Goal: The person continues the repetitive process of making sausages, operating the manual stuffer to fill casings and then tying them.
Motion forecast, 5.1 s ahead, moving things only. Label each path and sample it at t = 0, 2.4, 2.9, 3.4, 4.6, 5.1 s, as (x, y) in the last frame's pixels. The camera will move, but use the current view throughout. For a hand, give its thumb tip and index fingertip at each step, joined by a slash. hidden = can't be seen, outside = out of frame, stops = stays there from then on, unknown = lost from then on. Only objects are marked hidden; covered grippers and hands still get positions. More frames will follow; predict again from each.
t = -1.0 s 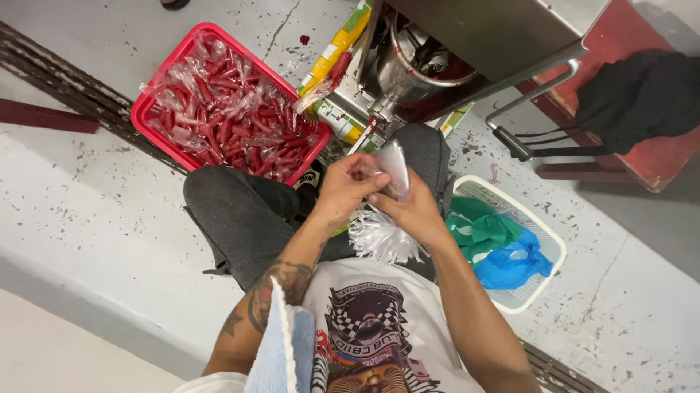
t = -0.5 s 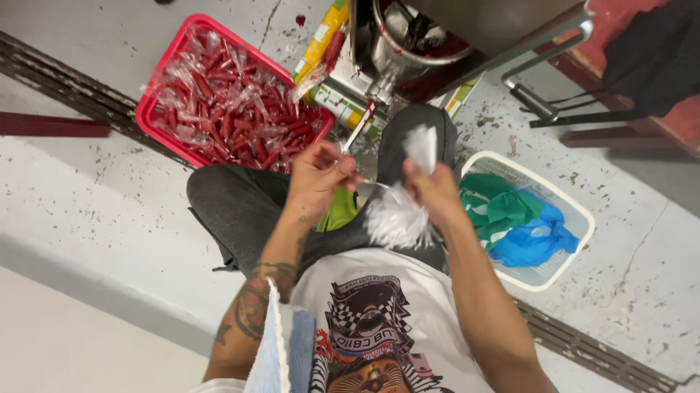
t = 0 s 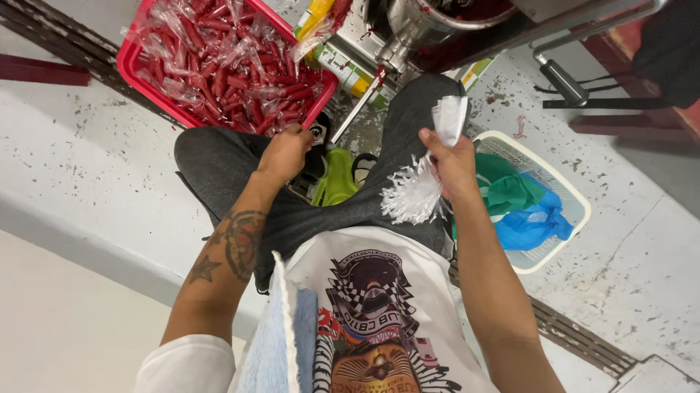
bundle of white plastic casings: (422, 180) hidden hidden hidden (389, 202) (403, 191)
single clear sausage casing: (311, 138) (335, 147) (329, 153) (332, 152) hidden hidden
left hand: (310, 153)/(312, 146) (351, 130)/(353, 134) (345, 140)/(348, 141) (344, 152)/(348, 144) (395, 152)/(385, 141) (368, 148)/(356, 144)

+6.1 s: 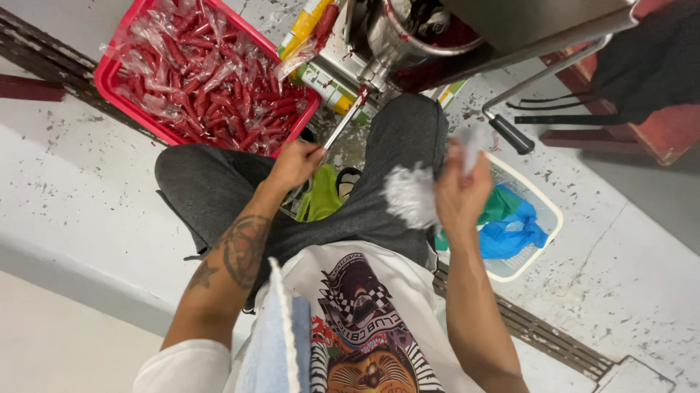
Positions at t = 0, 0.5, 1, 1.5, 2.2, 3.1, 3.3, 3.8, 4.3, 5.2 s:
bundle of white plastic casings: (421, 191) (564, 205) (558, 87) (535, 107) hidden (370, 192) (372, 194) (379, 207) (386, 202) (405, 188)
metal stuffer crank with black grip: (520, 87) (664, 113) hidden hidden hidden (627, 2) stops
single clear sausage casing: (324, 148) (335, 134) (325, 155) (314, 168) (321, 159) hidden hidden hidden hidden hidden
single clear sausage casing: hidden hidden hidden hidden hidden hidden hidden (360, 149) (354, 149) (297, 146)
left hand: (332, 156)/(330, 155) (345, 150)/(338, 155) (342, 141)/(346, 146) (332, 154)/(337, 160) (329, 162)/(336, 159) (380, 158)/(371, 149) (370, 159)/(362, 144) (364, 155)/(369, 151) (343, 152)/(348, 148) (294, 163)/(298, 159)
right hand: (454, 153)/(451, 159) (499, 199)/(514, 188) (545, 93)/(549, 68) (595, 49)/(593, 30) unknown

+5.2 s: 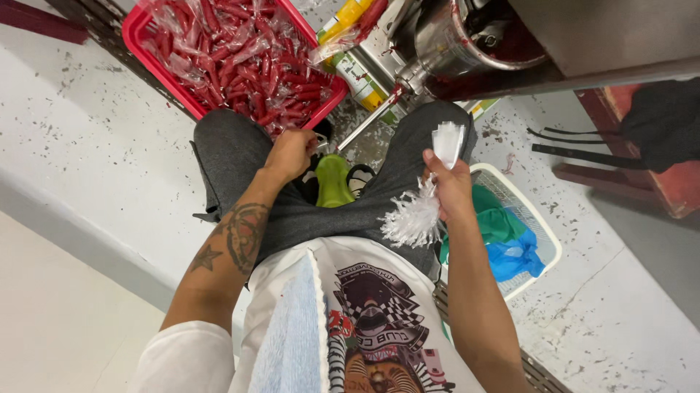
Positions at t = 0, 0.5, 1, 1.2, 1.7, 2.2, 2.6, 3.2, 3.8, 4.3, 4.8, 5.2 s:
bundle of white plastic casings: (422, 203) (423, 204) (421, 203) (420, 203) (443, 194) (579, 132) (489, 233) (494, 256) (470, 227) (407, 229) (392, 223) (390, 217)
metal stuffer crank with black grip: outside outside outside outside outside (620, 117) (581, 142) (582, 157) (586, 116) (589, 86) stops
single clear sausage casing: (318, 140) (327, 148) (345, 143) (352, 137) (382, 110) (373, 119) (341, 152) (333, 162) (333, 163) hidden hidden hidden
left hand: (312, 156)/(317, 153) (321, 156)/(328, 150) (347, 153)/(347, 158) (357, 138)/(357, 146) (380, 121)/(370, 132) (377, 137)/(367, 137) (357, 142)/(357, 146) (352, 149)/(352, 149) (349, 159)/(353, 151) (343, 138)/(334, 118) (407, 181)/(396, 163) (386, 160)/(389, 148)
right hand: (427, 155)/(433, 171) (427, 155)/(434, 171) (427, 155)/(433, 174) (427, 154)/(431, 173) (493, 154)/(482, 163) (636, 86)/(662, 58) (520, 202)/(536, 208) (532, 217)/(549, 215) (500, 184)/(515, 171) (405, 188)/(410, 191) (381, 198)/(396, 174) (396, 175)/(399, 182)

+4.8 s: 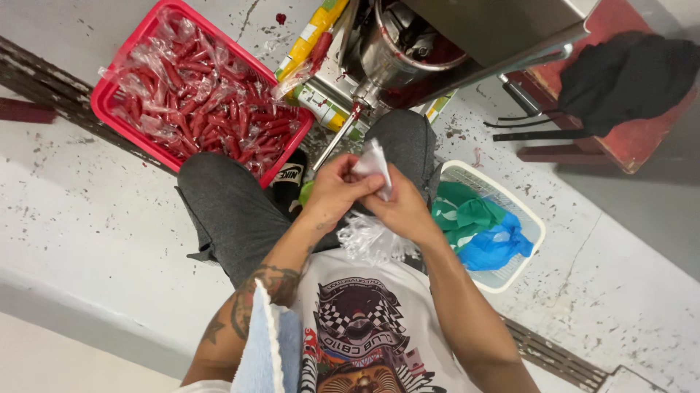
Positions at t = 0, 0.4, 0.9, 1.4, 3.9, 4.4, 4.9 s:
bundle of white plastic casings: (374, 227) (371, 222) (398, 201) (397, 203) hidden hidden (410, 180)
metal stuffer crank with black grip: (523, 66) (523, 66) (523, 66) (523, 66) hidden hidden (495, 92)
single clear sausage casing: hidden (361, 167) (301, 175) (303, 170) (319, 178) (297, 158) hidden
left hand: (380, 185)/(367, 172) (355, 170)/(356, 159) (312, 175)/(306, 169) (303, 180)/(306, 174) (332, 179)/(334, 179) (309, 167)/(312, 167) (247, 185)/(244, 175)
right hand: (359, 205)/(368, 181) (368, 182)/(372, 188) (402, 158)/(406, 170) (399, 159)/(405, 171) unknown

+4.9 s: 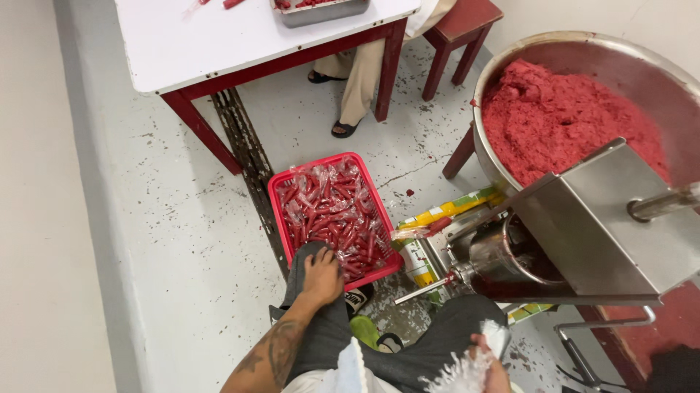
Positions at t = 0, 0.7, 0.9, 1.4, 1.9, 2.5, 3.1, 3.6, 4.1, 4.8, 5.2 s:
bundle of white plastic casings: (468, 369) (440, 370) (441, 375) (438, 355) (432, 345) (433, 332) (437, 335) (435, 355) (424, 356) (420, 357) (444, 371)
single clear sausage casing: hidden hidden hidden hidden hidden hidden hidden hidden (431, 299) (426, 311) (418, 324)
left hand: (344, 283)/(345, 275) (334, 295)/(318, 268) (331, 299)/(310, 272) (287, 296)/(274, 310) (299, 276)/(295, 288) (437, 327)/(433, 323) (432, 314)/(425, 310) (441, 312)/(448, 311) (429, 305)/(436, 303) (426, 305)/(433, 306) (419, 300)/(412, 298)
right hand: (463, 359)/(461, 343) (446, 334)/(447, 339) (445, 338)/(446, 344) (445, 328)/(441, 333) (442, 321)/(438, 332) (421, 339)/(415, 326) (432, 322)/(430, 318) (440, 323)/(437, 329) (434, 320)/(430, 323) (432, 323)/(426, 329) (465, 332)/(454, 347)

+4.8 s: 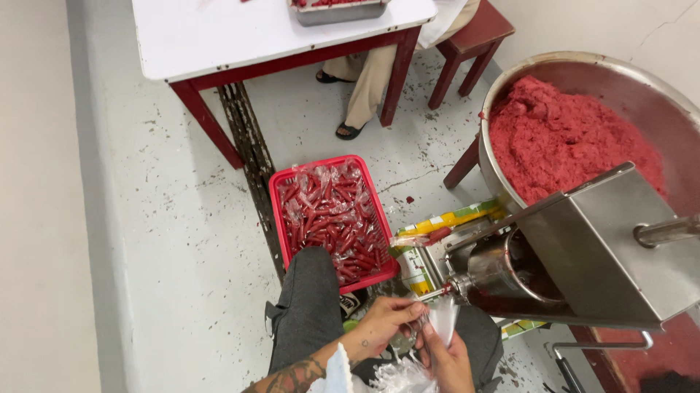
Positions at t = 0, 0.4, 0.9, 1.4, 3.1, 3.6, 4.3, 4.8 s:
bundle of white plastic casings: (416, 365) (437, 380) (448, 376) (451, 379) hidden hidden outside (431, 371)
metal stuffer crank with black grip: (580, 345) (580, 345) (580, 345) (580, 345) hidden hidden (594, 381) (585, 365)
single clear sausage casing: (424, 319) (415, 331) (369, 293) (383, 301) (386, 313) (386, 312) (380, 281) hidden
left hand: (425, 313)/(431, 314) (418, 307)/(411, 305) (367, 300)/(368, 298) (379, 314)/(381, 312) (412, 313)/(406, 315) (410, 312)/(404, 317) (394, 303)/(384, 274) (448, 327)/(444, 312)
right hand: (429, 331)/(422, 336) (461, 342)/(449, 357) (473, 341)/(467, 349) (474, 340)/(468, 348) unknown

